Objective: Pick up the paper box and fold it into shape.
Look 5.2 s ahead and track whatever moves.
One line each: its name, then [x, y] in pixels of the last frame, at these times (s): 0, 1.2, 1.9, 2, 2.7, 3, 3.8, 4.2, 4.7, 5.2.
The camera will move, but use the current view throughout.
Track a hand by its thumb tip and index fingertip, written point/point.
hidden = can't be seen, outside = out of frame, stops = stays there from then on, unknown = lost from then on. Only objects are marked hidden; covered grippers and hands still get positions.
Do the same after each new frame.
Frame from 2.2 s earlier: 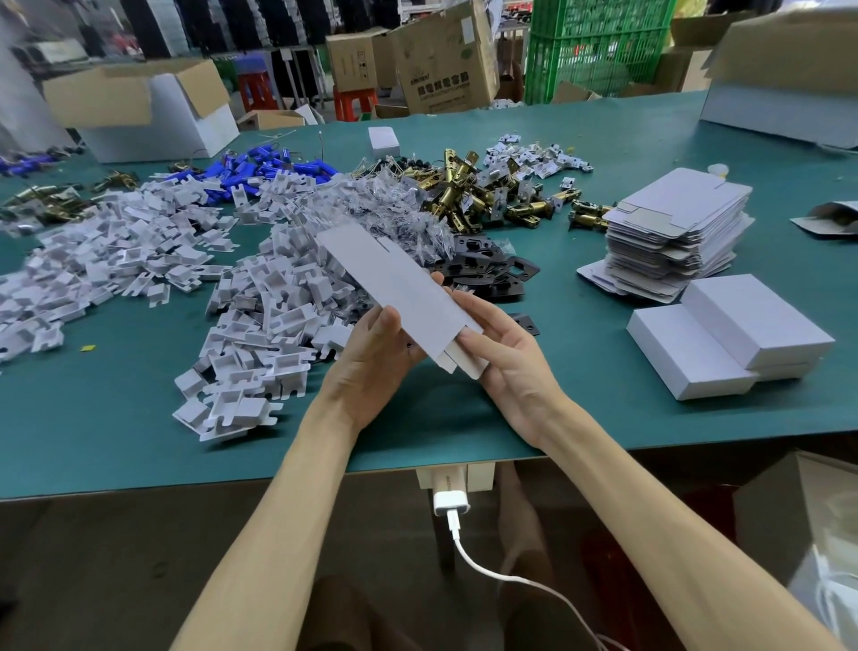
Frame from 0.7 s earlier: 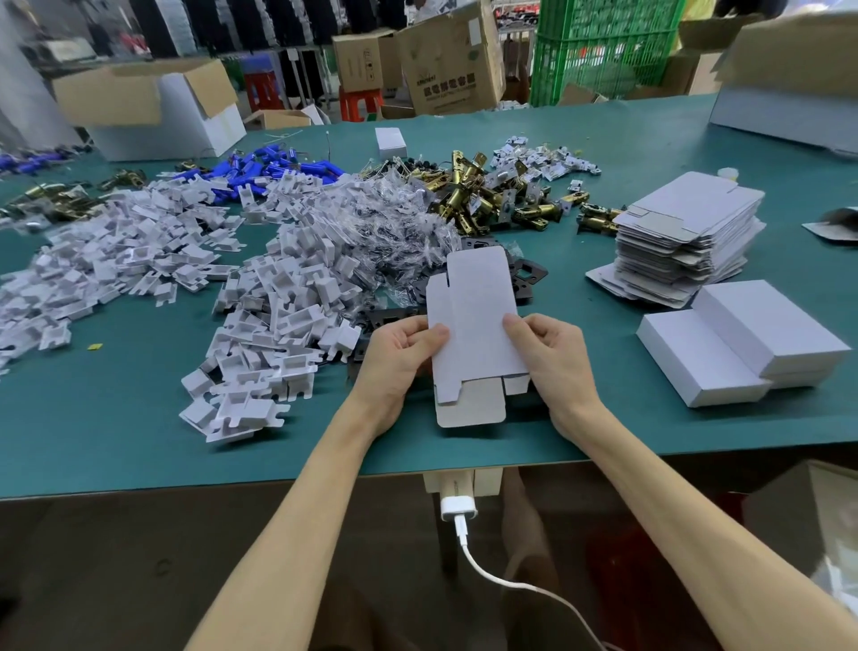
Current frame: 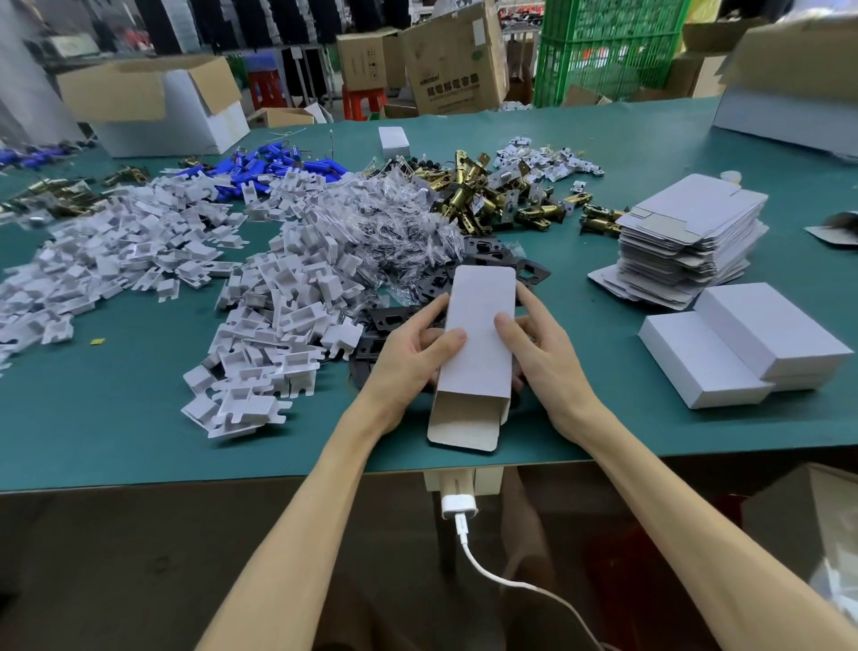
white paper box: [476, 349] [483, 383] [490, 382] [490, 382] [490, 395] [467, 350] [485, 307] [489, 305] [496, 306] [501, 306]
left hand: [464, 328]/[449, 291] [448, 325]/[452, 340] [462, 332]/[459, 296] [465, 332]/[462, 296] [459, 327]/[467, 325] [421, 309]/[419, 303] [438, 317]/[426, 277] [443, 325]/[436, 288] [436, 319]/[445, 309] [442, 315]/[449, 292]
right hand: [499, 310]/[507, 274] [493, 319]/[484, 330] [499, 314]/[500, 341] [500, 314]/[499, 339] [496, 313]/[497, 327] [491, 318]/[479, 315] [524, 304]/[522, 300] [532, 296]/[536, 283] [525, 301]/[529, 279] [525, 311]/[530, 284]

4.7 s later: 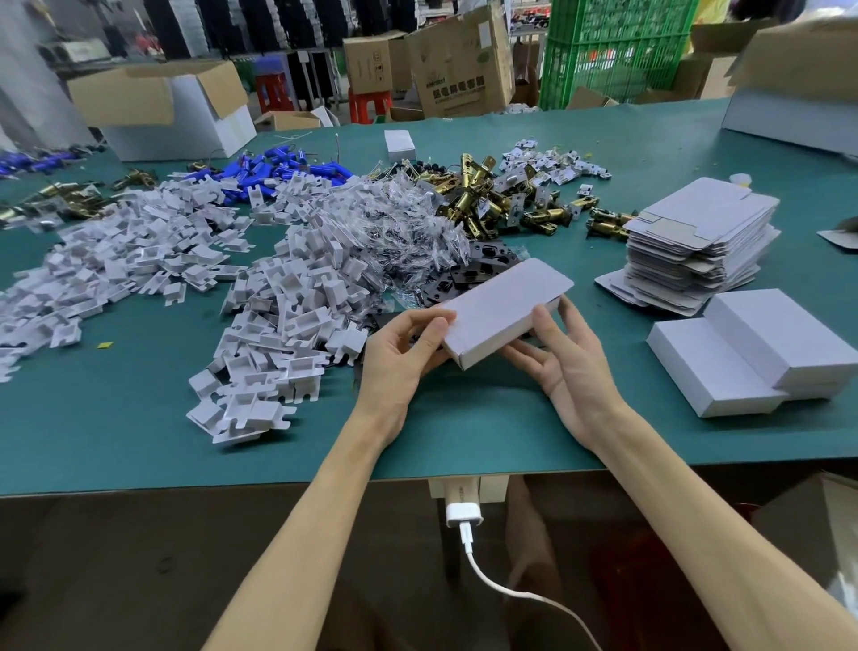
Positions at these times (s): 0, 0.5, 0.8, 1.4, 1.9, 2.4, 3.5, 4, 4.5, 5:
white paper box: [501, 311] [507, 312] [502, 311] [495, 316] [486, 315] [482, 321] [476, 316] [500, 312] [481, 326] [476, 315]
left hand: [442, 324]/[451, 315] [447, 321]/[454, 297] [438, 324]/[442, 294] [423, 316]/[428, 300] [413, 326]/[432, 307] [406, 318]/[428, 305] [410, 310]/[418, 298] [447, 317]/[467, 356] [460, 330]/[464, 319] [462, 319]/[465, 321]
right hand: [532, 307]/[535, 285] [531, 317]/[536, 290] [533, 315]/[529, 298] [523, 325]/[512, 319] [515, 328]/[502, 323] [499, 340]/[492, 335] [486, 356]/[511, 286] [498, 341]/[505, 317] [476, 354]/[480, 321] [500, 331]/[500, 326]

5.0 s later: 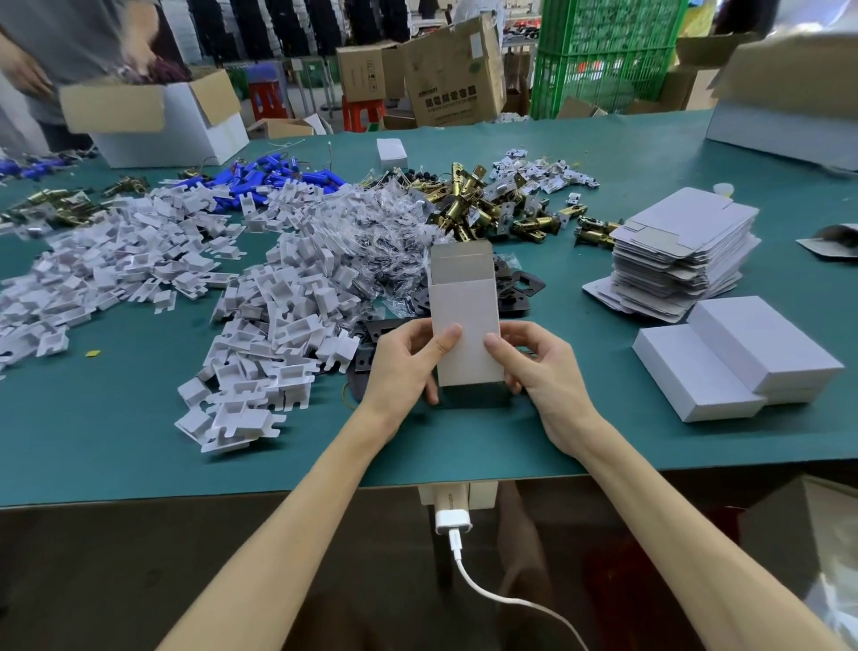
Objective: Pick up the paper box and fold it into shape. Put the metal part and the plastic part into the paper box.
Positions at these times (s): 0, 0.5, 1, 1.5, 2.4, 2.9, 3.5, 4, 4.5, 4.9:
white paper box: [465, 322] [457, 312] [449, 311] [449, 308] [451, 309] [446, 308] [479, 316] [491, 321] [485, 339] [487, 341]
brass door latch: hidden hidden hidden hidden [479, 229] [502, 268] [548, 247] [503, 253] [470, 277] [458, 287]
left hand: [451, 327]/[454, 329] [442, 307]/[446, 333] [436, 305]/[442, 327] [435, 304]/[440, 326] [437, 301]/[440, 326] [434, 304]/[435, 323] [463, 321]/[464, 322] [477, 333]/[472, 316] [483, 340]/[477, 319] [479, 342]/[475, 323]
right hand: [488, 338]/[488, 333] [487, 338]/[485, 336] [487, 325]/[482, 326] [451, 220]/[476, 192] [465, 237]/[485, 234] [469, 264]/[487, 276] [540, 244]/[566, 222] [492, 253]/[511, 220] [464, 288]/[455, 258] [468, 281]/[456, 276]

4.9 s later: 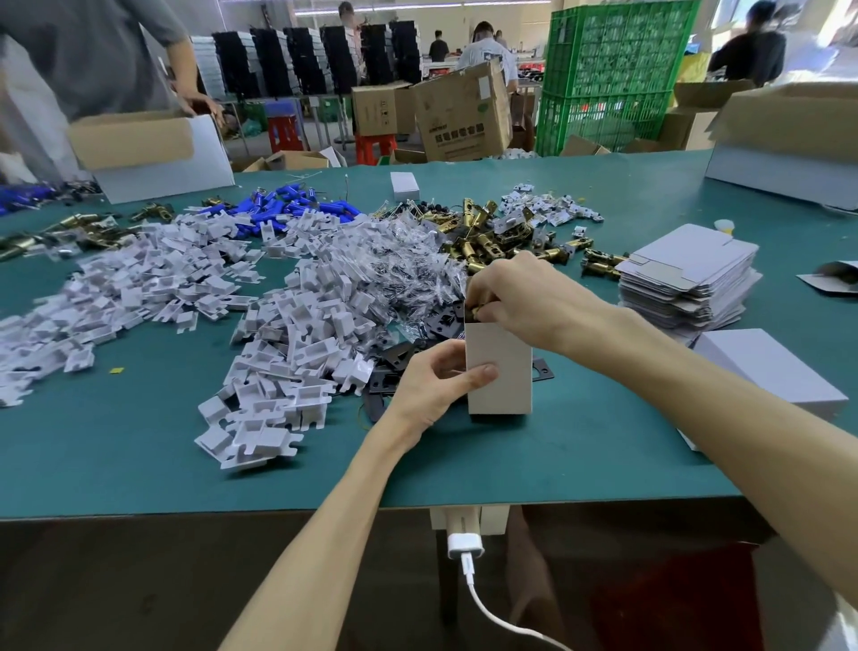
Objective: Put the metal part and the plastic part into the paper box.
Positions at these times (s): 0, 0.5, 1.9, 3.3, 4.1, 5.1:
white paper box: [499, 366] [499, 366] [498, 333] [501, 330] [501, 326] [499, 356]
black strike plate: hidden hidden hidden hidden [389, 347] [498, 304]
left hand: [491, 367]/[487, 349] [490, 366]/[484, 352] [483, 367]/[480, 350] [468, 377]/[467, 365] [478, 375]/[471, 355] [491, 370]/[484, 352]
right hand: [482, 309]/[470, 304] [485, 294]/[486, 302] [355, 314]/[382, 306] [396, 321]/[391, 330] [419, 321]/[400, 330] [496, 290]/[483, 287]

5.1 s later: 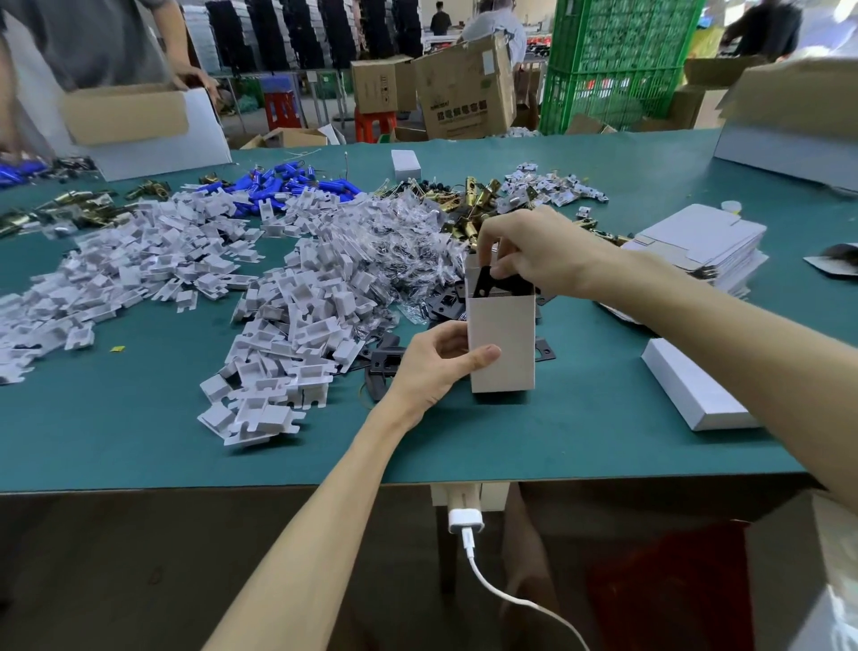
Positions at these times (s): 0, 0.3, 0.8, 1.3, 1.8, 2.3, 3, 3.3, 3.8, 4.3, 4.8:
white paper box: [501, 336] [501, 338] [502, 361] [502, 310] [503, 309] [500, 331] [499, 333] [499, 334] [495, 330] [487, 360] [486, 373]
left hand: [494, 349]/[486, 332] [494, 349]/[486, 330] [494, 349]/[485, 333] [462, 359]/[466, 340] [466, 356]/[466, 350] [494, 345]/[484, 331] [491, 345]/[483, 329] [491, 346]/[485, 331] [488, 343]/[477, 328] [469, 329]/[472, 316] [463, 328]/[476, 332]
right hand: [500, 268]/[486, 265] [496, 278]/[479, 292] [429, 259]/[413, 268] [396, 322]/[373, 315] [396, 303]/[393, 304] [470, 244]/[470, 246] [484, 270]/[515, 294] [474, 290]/[494, 290] [502, 308]/[520, 264] [505, 332]/[511, 315] [505, 334]/[500, 336]

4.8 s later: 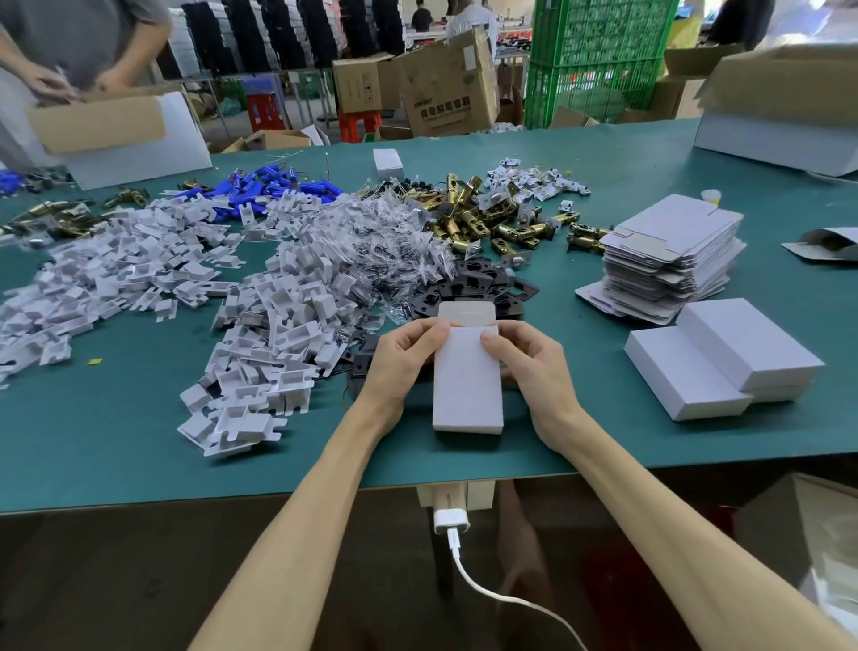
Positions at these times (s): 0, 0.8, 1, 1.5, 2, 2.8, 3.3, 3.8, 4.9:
white paper box: [468, 372] [470, 378] [483, 387] [483, 390] [471, 390] stops
left hand: [443, 327]/[457, 331] [450, 329]/[441, 310] [448, 318]/[444, 348] [451, 337]/[455, 331] [451, 331]/[445, 336] stops
right hand: [485, 332]/[481, 334] [483, 334]/[499, 325] [482, 337]/[488, 339] [481, 341]/[482, 344] [470, 356]/[457, 330] [472, 356]/[471, 348] [470, 356]/[468, 348] [472, 355]/[471, 349] [476, 353]/[471, 347]

